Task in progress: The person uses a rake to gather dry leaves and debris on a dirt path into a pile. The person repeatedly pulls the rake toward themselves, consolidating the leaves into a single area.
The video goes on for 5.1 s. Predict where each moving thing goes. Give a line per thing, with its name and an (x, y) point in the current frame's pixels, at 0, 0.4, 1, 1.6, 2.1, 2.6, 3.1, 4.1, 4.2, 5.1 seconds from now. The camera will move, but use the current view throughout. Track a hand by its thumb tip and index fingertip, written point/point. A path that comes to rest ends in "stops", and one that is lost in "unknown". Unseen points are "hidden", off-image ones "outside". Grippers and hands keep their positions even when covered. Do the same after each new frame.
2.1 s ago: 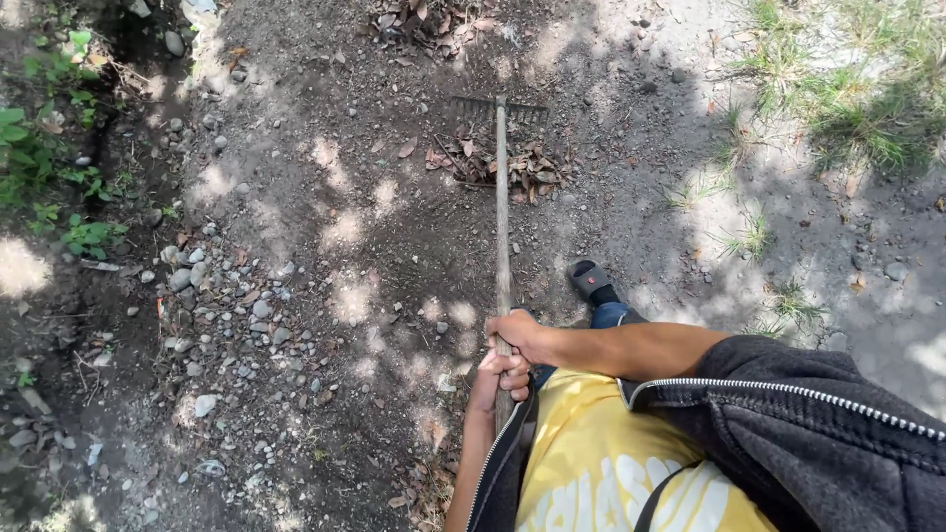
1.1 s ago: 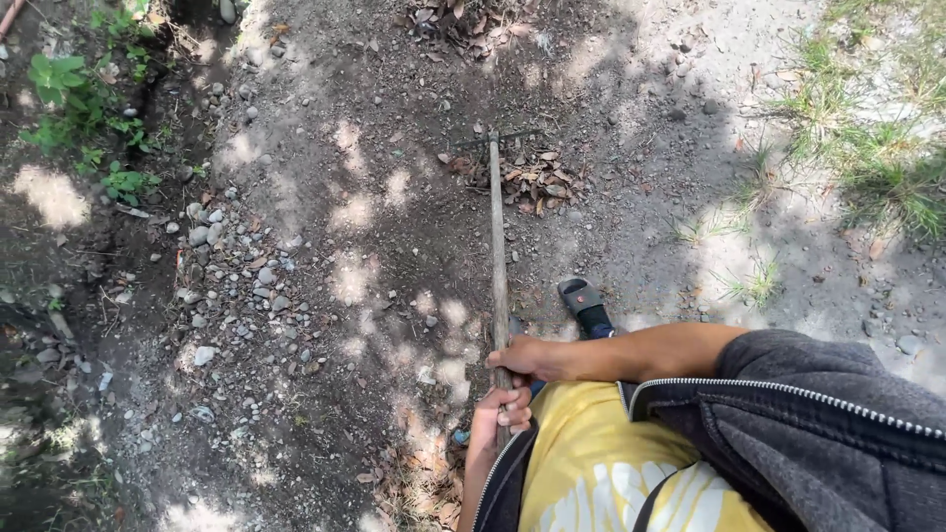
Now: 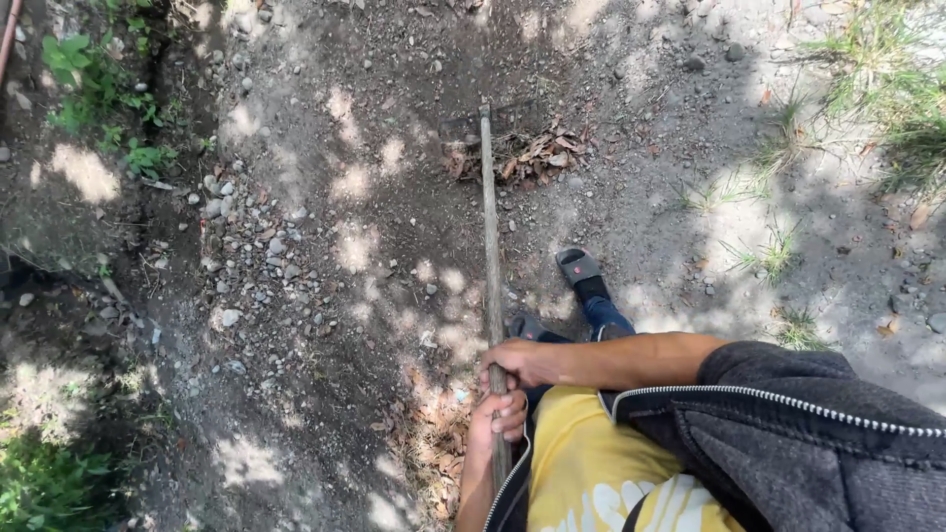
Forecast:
wooden-handled metal rake: (492, 259) (503, 268) (519, 345) (519, 373) (493, 280) (482, 254) (503, 322) (533, 334) (546, 319) (561, 318)
small pile of dry leaves: (514, 157) (516, 168) (514, 212) (507, 222) (512, 187) (512, 187) (508, 196) (524, 218) stops
left hand: (510, 398)/(509, 389) (527, 380)/(520, 379) (554, 450)/(548, 450) (570, 468)/(563, 464) (530, 372)/(521, 370) (521, 343)/(512, 355) (536, 415)/(532, 428) (553, 440)/(545, 440) (558, 426)/(553, 422) (565, 419)/(553, 426)
right hand: (481, 369)/(481, 377) (492, 349)/(497, 359) (523, 413)/(529, 423) (538, 441)/(540, 450) (497, 342)/(502, 354) (488, 321)/(489, 329) (506, 390)/(511, 401) (523, 401)/(523, 412) (530, 390)/(530, 400) (532, 374)/(533, 382)

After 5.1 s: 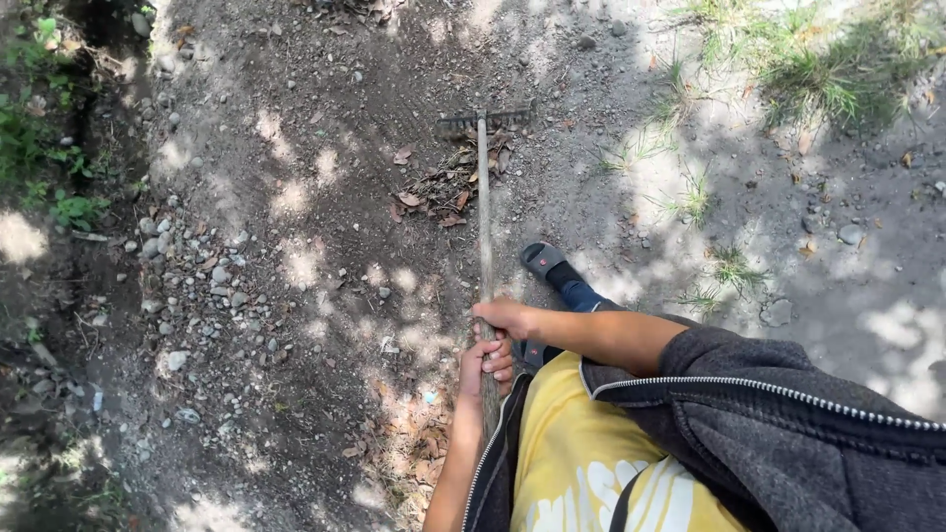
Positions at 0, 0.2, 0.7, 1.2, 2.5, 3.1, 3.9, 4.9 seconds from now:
wooden-handled metal rake: (485, 248) (476, 270) (472, 295) (471, 185) (469, 294) (454, 287) (460, 342) (459, 358)
small pile of dry leaves: (452, 180) (447, 186) (432, 205) (431, 178) (418, 220) (428, 232) (429, 247) (470, 270)
left hand: (501, 339)/(492, 349) (500, 371)/(493, 383) (507, 413)/(502, 415) (504, 276)/(495, 276) (511, 384)/(503, 381) (500, 384)/(494, 387) (511, 441)/(506, 458) (513, 430)/(511, 441)
right hand: (471, 316)/(475, 326) (470, 338)/(476, 357) (478, 382)/(485, 389) (467, 250)/(469, 259) (474, 358)/(481, 369) (461, 354)/(469, 366) (479, 413)/(494, 407) (481, 410)/(491, 417)

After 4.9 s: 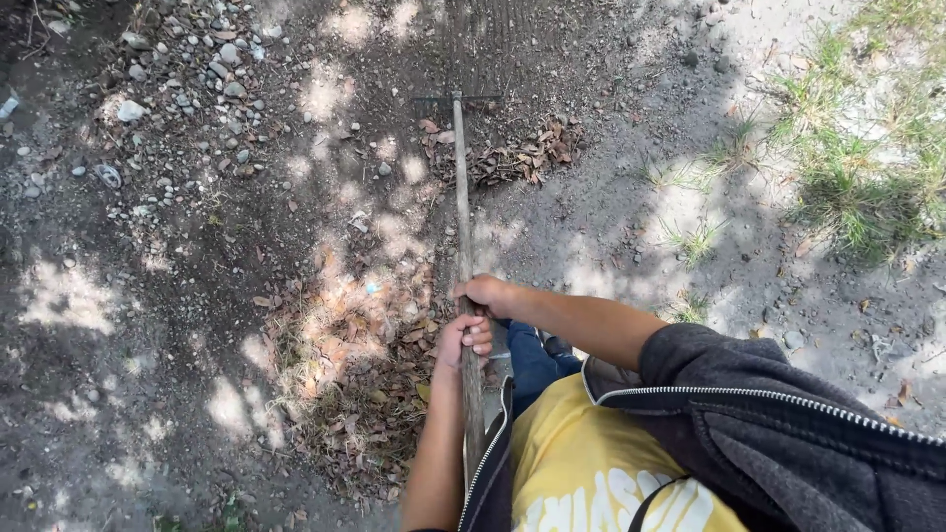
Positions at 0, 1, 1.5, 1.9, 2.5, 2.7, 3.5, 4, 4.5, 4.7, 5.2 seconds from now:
wooden-handled metal rake: (464, 233) (552, 216) (542, 290) (569, 256) (539, 310) (525, 344) (542, 292) (532, 342) (511, 342) (490, 335) (493, 400)
small pile of dry leaves: (507, 155) (507, 155) (526, 182) (510, 186) (510, 186) (503, 204) (515, 249) (519, 259) (499, 271) (499, 271) (499, 282)
left hand: (482, 319)/(473, 328) (554, 322)/(544, 317) (550, 437)/(541, 430) (563, 367)/(553, 366) (529, 406)/(525, 403) (519, 451)/(507, 461) (536, 384)/(525, 391) (532, 451)/(519, 464) (514, 434)/(503, 442) (505, 403)/(493, 409) (516, 521)/(503, 528)
right hand: (453, 294)/(458, 307) (516, 273)/(516, 288) (507, 384)/(515, 389) (531, 317)/(529, 330) (508, 352)/(506, 368) (496, 396)/(501, 405) (513, 346)/(509, 358) (503, 408)/(504, 418) (490, 407)/(491, 416) (481, 379)/(485, 381) (483, 477)/(486, 485)

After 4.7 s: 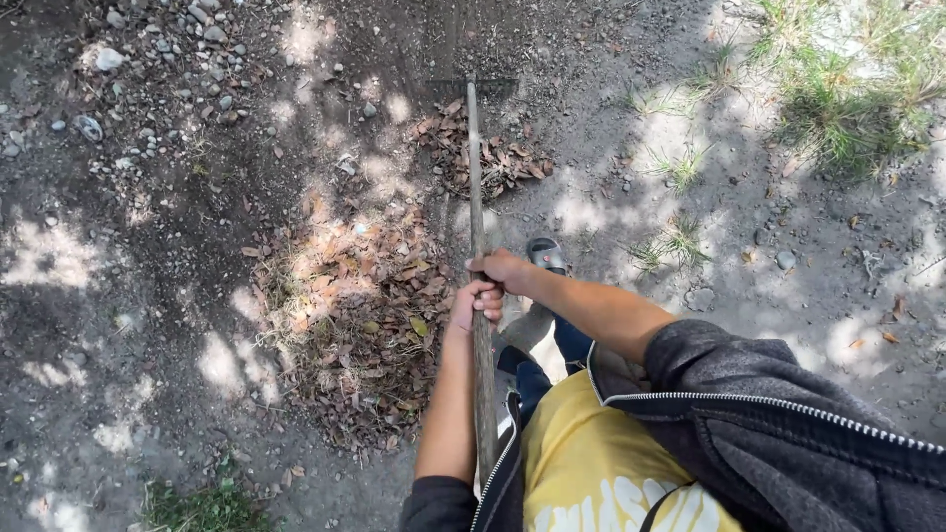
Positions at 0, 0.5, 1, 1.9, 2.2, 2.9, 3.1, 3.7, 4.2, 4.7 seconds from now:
wooden-handled metal rake: (476, 219) (481, 282) (464, 268) (514, 240) (530, 233) (527, 262) (502, 299) (441, 402) (446, 291) (437, 325)
small pile of dry leaves: (479, 154) (484, 178) (488, 187) (488, 187) (488, 187) (488, 187) (493, 192) (455, 279) stops
left hand: (493, 284)/(481, 292) (509, 395)/(496, 402) (488, 341)/(476, 348) (523, 334)/(510, 339) (536, 319)/(525, 319) (524, 355)/(508, 366) (496, 386)/(480, 400) (436, 524)/(420, 528) (450, 372)/(441, 373) (447, 414)/(441, 418)
right hand: (468, 266)/(473, 273) (475, 367)/(478, 372) (460, 326)/(469, 328) (494, 307)/(503, 311) (504, 291)/(512, 295) (489, 325)/(499, 328) (465, 354)/(475, 353) (411, 481)/(411, 494) (425, 348)/(427, 350) (416, 387)/(429, 386)

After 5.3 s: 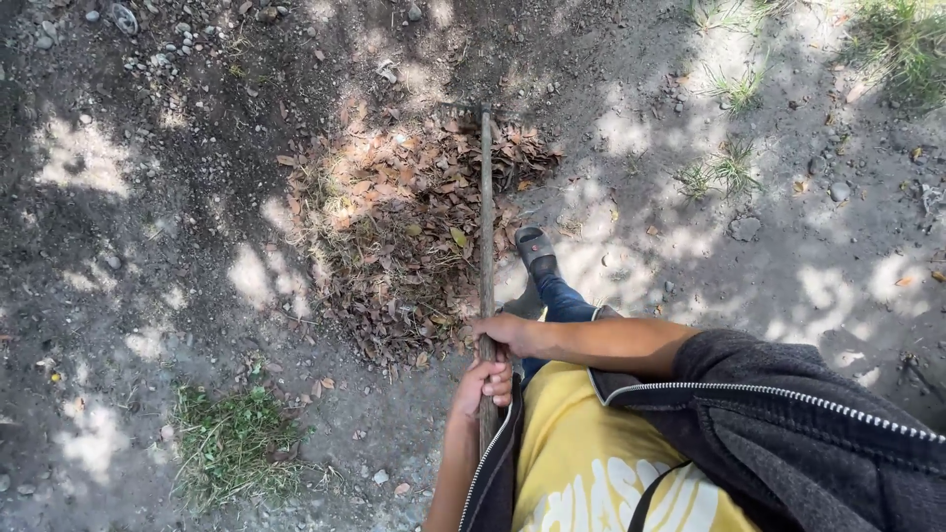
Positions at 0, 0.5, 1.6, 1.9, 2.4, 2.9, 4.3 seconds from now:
wooden-handled metal rake: (486, 254) (487, 238) (538, 239) (524, 281) (525, 294) (462, 345) (456, 317)
left hand: (505, 365)/(504, 362) (508, 337)/(497, 350) (538, 331)/(523, 336) (524, 405)/(510, 417) (499, 448)/(497, 439) (414, 435)/(398, 439) (406, 410)/(399, 406)
right hand: (471, 337)/(474, 341) (475, 315)/(482, 314) (511, 296)/(511, 301) (490, 365)/(490, 372) (474, 398)/(477, 405) (412, 387)/(405, 399) (406, 357)/(410, 362)

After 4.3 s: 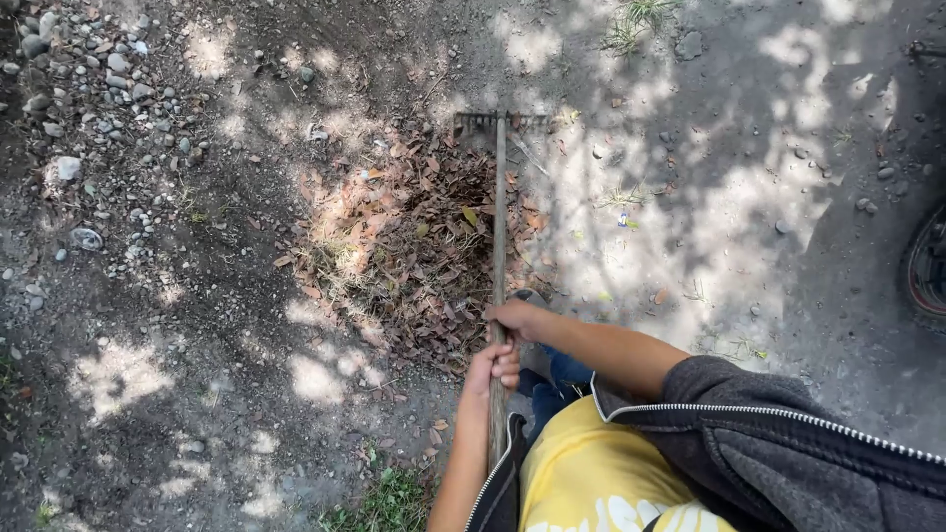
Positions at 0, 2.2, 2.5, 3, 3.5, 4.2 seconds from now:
wooden-handled metal rake: (500, 248) (408, 397) (405, 413) (405, 316) (394, 270) (399, 286)
large pile of dry leaves: (417, 244) (395, 269) (387, 281) stops
left hand: (513, 347)/(505, 350) outside outside (469, 434)/(466, 426) (446, 342)/(438, 346) (434, 386)/(426, 384)
right hand: (482, 316)/(489, 323) outside (445, 523)/outside (432, 405)/(438, 414) (421, 345)/(426, 343) (404, 355)/(405, 364)

